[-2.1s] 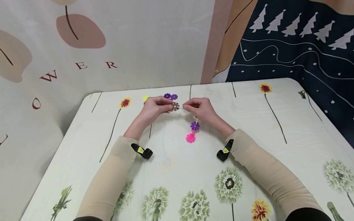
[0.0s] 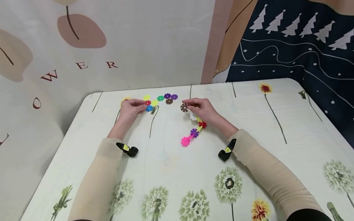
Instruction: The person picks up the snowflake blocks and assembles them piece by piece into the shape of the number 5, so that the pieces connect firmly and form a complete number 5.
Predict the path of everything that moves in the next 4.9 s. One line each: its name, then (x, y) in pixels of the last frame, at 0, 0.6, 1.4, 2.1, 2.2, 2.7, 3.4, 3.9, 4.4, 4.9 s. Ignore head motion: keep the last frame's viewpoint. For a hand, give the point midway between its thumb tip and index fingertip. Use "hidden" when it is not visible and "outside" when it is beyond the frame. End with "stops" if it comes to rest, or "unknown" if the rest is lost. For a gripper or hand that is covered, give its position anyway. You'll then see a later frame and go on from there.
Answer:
multicolored snowflake block chain: (202, 125) (202, 125) (197, 128) (193, 127) (193, 127) (192, 127) (192, 127) (189, 128) stops
blue snowflake block: (149, 109) (150, 108) (151, 109) (151, 110) (152, 111) (152, 111) (165, 109) (174, 106) stops
left hand: (141, 104) (144, 108) (144, 109) (145, 110) (146, 110) (147, 111) (160, 108) (168, 107) (170, 105) (171, 105)

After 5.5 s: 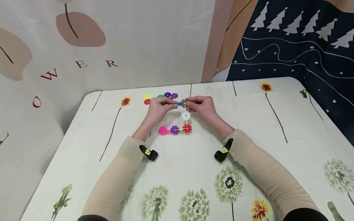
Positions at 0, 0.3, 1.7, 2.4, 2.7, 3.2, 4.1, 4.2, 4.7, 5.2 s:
red snowflake block: (147, 102) (147, 102) (147, 102) (147, 102) (147, 102) (147, 102) (147, 103) (148, 103) (151, 109) (166, 110)
left hand: (172, 104) (172, 104) (172, 105) (173, 105) (169, 105) (144, 98) (143, 102) (143, 103) (146, 107) (160, 107)

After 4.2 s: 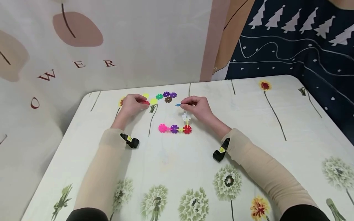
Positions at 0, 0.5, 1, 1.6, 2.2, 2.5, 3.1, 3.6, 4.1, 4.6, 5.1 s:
red snowflake block: (147, 103) (150, 109) (164, 109) (172, 106) stops
left hand: (142, 103) (145, 107) (159, 106) (167, 103) (167, 104) (168, 103) (158, 102) (148, 101) (147, 101) (148, 101) (150, 107)

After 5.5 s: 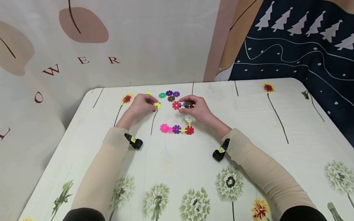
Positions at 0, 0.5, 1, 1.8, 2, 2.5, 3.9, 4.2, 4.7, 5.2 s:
yellow snowflake block: (158, 106) (161, 106) (167, 104) (169, 102) (169, 103) (169, 105) stops
left hand: (152, 105) (155, 104) (161, 102) (163, 101) (163, 101) (163, 103) (163, 107) (164, 106) stops

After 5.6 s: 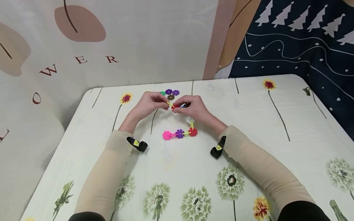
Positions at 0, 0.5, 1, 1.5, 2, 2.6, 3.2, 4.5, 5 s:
multicolored snowflake block chain: (192, 131) (193, 131) (195, 131) (198, 132) stops
red snowflake block: (174, 109) (174, 109) (176, 112) (179, 114) stops
white snowflake block: hidden hidden hidden hidden hidden (160, 108) (161, 108) (167, 105) (168, 105)
left hand: (163, 103) (163, 105) (157, 103) (152, 100) (159, 100) (156, 107) (157, 105) (163, 101) (164, 102)

